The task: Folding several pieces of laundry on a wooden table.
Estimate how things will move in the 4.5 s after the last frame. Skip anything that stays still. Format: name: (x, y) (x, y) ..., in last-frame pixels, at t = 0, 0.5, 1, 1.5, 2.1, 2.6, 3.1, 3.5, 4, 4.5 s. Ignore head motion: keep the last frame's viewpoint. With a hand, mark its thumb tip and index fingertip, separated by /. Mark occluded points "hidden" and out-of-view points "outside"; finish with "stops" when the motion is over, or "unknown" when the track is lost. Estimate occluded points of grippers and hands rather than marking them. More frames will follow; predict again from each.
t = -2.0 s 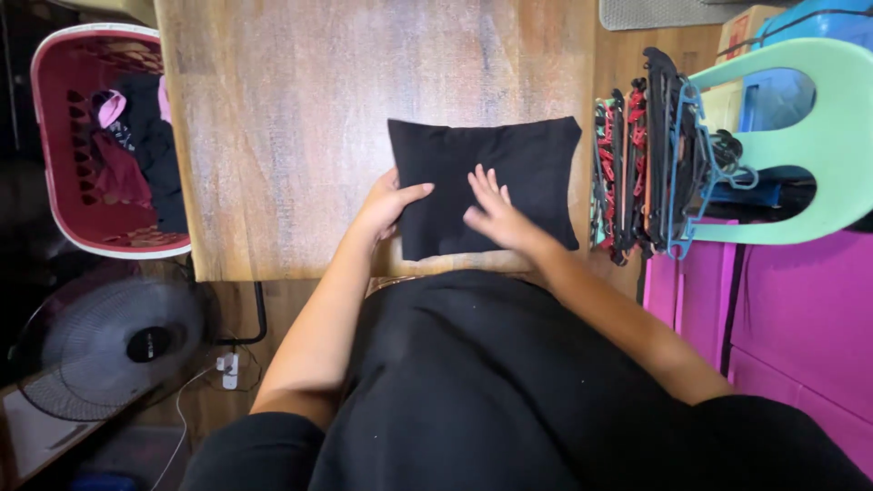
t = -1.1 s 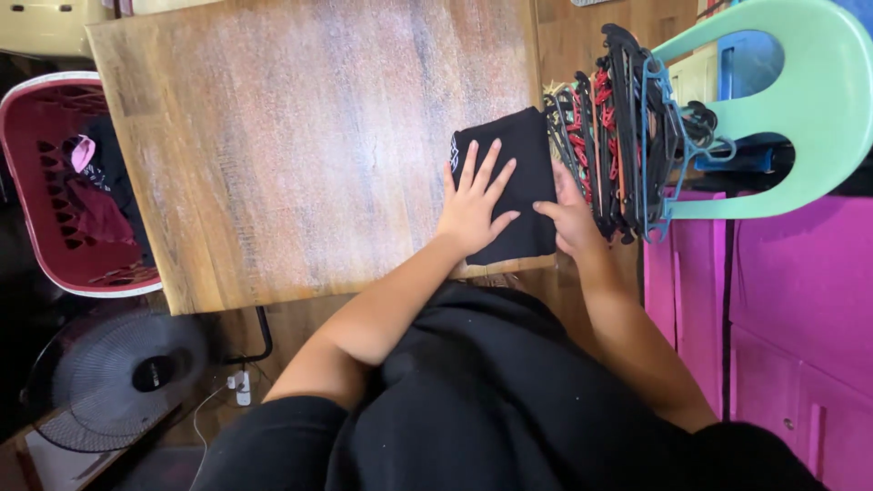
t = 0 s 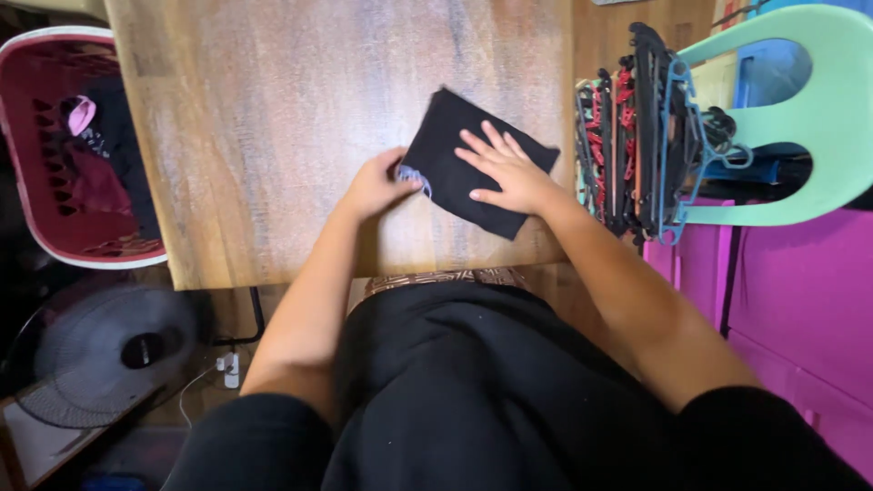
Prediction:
black T-shirt with white print: (477, 161) (465, 159) (455, 154) (467, 157) (457, 162) (445, 175) (484, 203) (618, 321) outside outside
left hand: (419, 185)/(418, 158) (420, 191)/(404, 195) (412, 196)/(402, 197) (420, 170)/(412, 173) (463, 172)/(481, 143) (405, 159)/(362, 140) (437, 180)/(431, 154) (508, 267)/(548, 271) (716, 441)/(717, 421) outside
right hand: (474, 199)/(457, 152) (508, 210)/(535, 194) (531, 165)/(536, 167) (538, 175)/(542, 170) (462, 165)/(483, 129) (451, 176)/(480, 131) (497, 214)/(492, 192) (631, 325)/(613, 277) outside outside

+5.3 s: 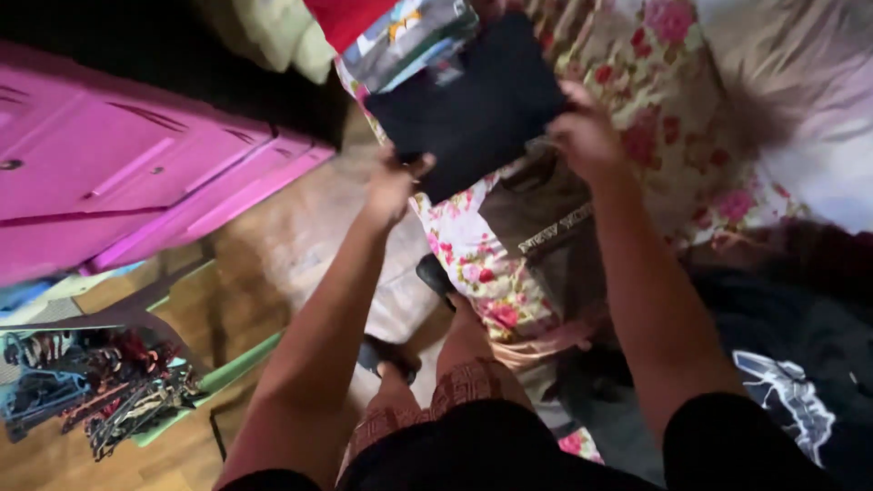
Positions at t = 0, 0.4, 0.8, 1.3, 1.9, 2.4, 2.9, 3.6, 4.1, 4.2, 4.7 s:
black T-shirt with white print: (471, 109) (556, 182) (551, 160) (549, 152) (493, 297) hidden hidden hidden hidden hidden hidden
left hand: (429, 158)/(422, 144) (520, 219)/(513, 208) (509, 205)/(500, 193) (499, 194)/(476, 181) (305, 405)/(244, 386) outside outside outside outside outside outside
right hand: (553, 123)/(545, 84) (606, 186)/(609, 162) (606, 176)/(614, 151) (555, 188)/(555, 166) (344, 390)/(314, 357) outside outside outside outside outside outside

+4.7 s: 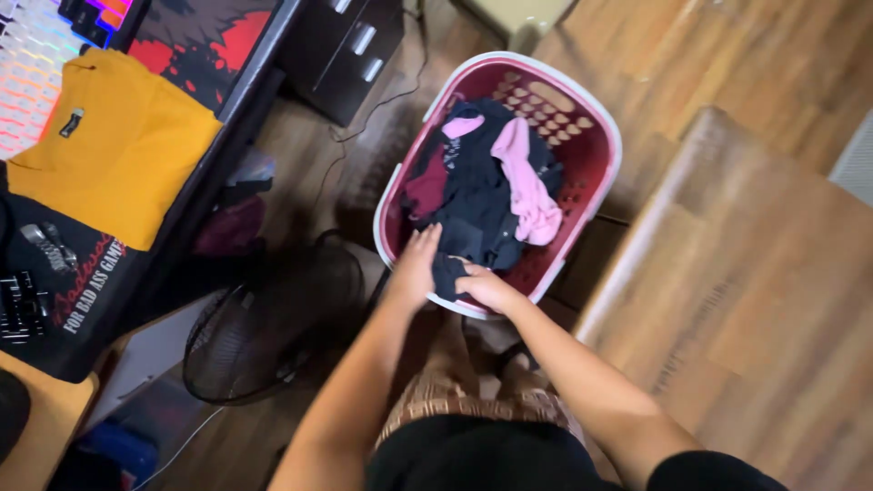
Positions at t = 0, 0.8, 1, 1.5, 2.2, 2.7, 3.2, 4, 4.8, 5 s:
dark navy hoodie: (475, 205) (355, 320) (270, 397) (269, 384) (346, 466) outside (428, 469) (510, 469) (674, 247) (674, 198)
left hand: (420, 261)/(430, 224) (282, 226)/(299, 215) (249, 268)/(265, 250) (311, 273)/(298, 245) unknown
right hand: (459, 285)/(451, 279) (483, 293)/(490, 265) (402, 289)/(432, 218) (328, 274)/(325, 250) unknown

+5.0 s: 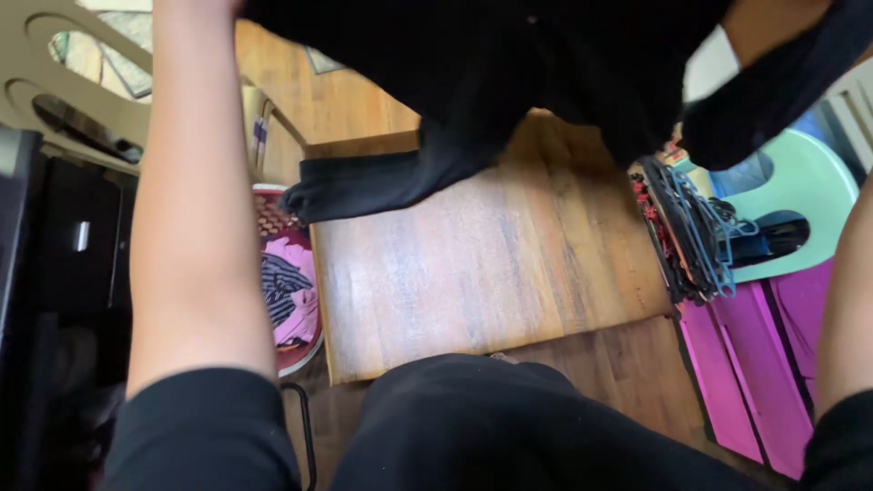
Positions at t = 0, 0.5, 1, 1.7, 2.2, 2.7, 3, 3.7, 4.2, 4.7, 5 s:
dark navy hoodie: (505, 61) (454, 236) (457, 234) (434, 226) (445, 221) (411, 190) (412, 179) (418, 223) (447, 216) (471, 224) (479, 231)
left hand: outside (347, 362)/(342, 350) (325, 245)/(307, 247) (309, 224)/(311, 213) (311, 228)/(313, 234) (241, 143)/(233, 143) (253, 141)/(236, 142) (309, 278)/(277, 267) (378, 352)/(326, 355) (394, 384)/(377, 355) (341, 355)/(343, 336)

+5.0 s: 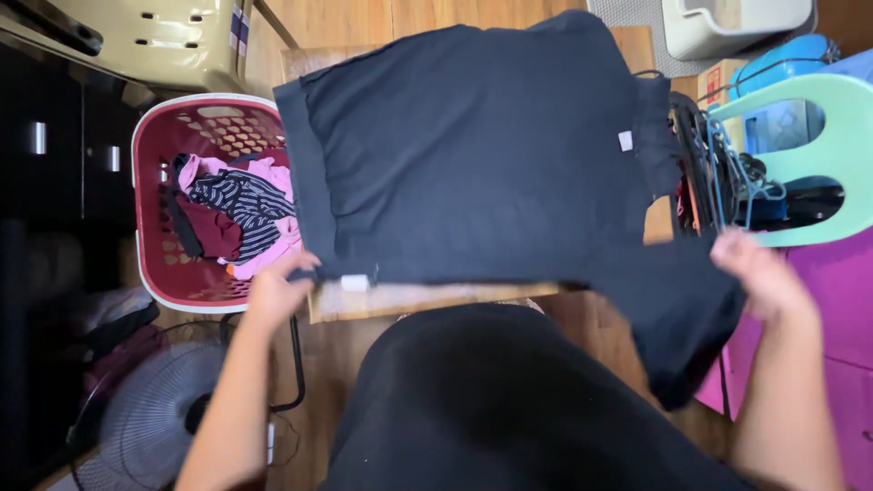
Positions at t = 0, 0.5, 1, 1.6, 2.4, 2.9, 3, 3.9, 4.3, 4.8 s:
dark navy hoodie: (471, 164) (448, 118) (427, 142) (453, 140) (480, 128) (473, 155) (468, 153) (452, 167) (455, 158) (436, 154)
left hand: (312, 280)/(315, 261) (291, 205)/(289, 202) (266, 235)/(260, 220) (274, 244)/(270, 241) (427, 201)/(428, 159) (331, 250)/(352, 193) (316, 246)/(314, 188) (304, 247)/(293, 236) (304, 236)/(291, 233) (318, 233)/(275, 209)
right hand: (713, 245)/(707, 230) (606, 123)/(627, 96) (603, 212)/(614, 173) (676, 205)/(682, 193) (507, 203)/(500, 176) (565, 214)/(566, 201) (570, 217)/(572, 208) (495, 196)/(482, 190) (502, 148)/(503, 142) (462, 216)/(471, 173)

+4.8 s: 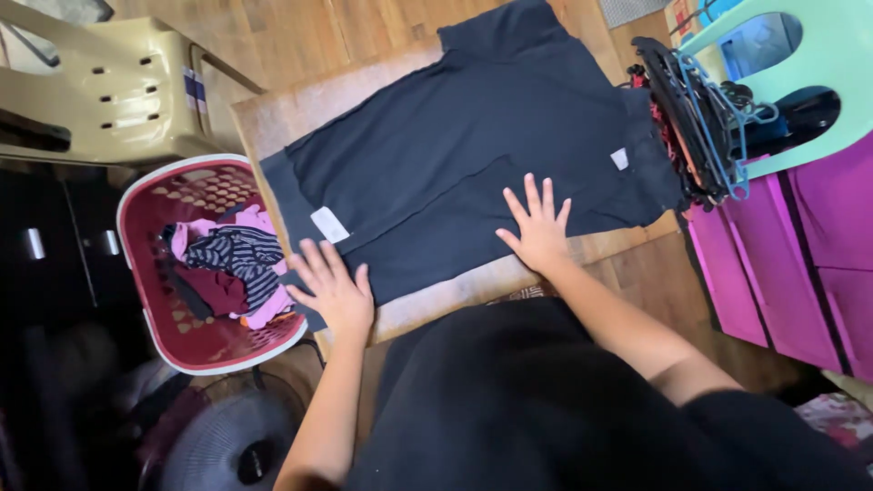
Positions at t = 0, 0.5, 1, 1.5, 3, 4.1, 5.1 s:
dark navy hoodie: (471, 170) (455, 198) (493, 192) (519, 238) (527, 233) (575, 228) (588, 213)
left hand: (354, 263)/(312, 244) (298, 210)/(279, 172) (303, 200)/(300, 187) (354, 272)/(353, 258) (512, 248)/(496, 215) (444, 294)/(448, 268) (472, 206)/(447, 173)
right hand: (500, 234)/(508, 189) (553, 131)/(560, 111) (596, 28)/(592, 16) (672, 196)/(671, 185) (628, 81)/(617, 71) (727, 218)/(720, 214) (649, 220)/(660, 173)

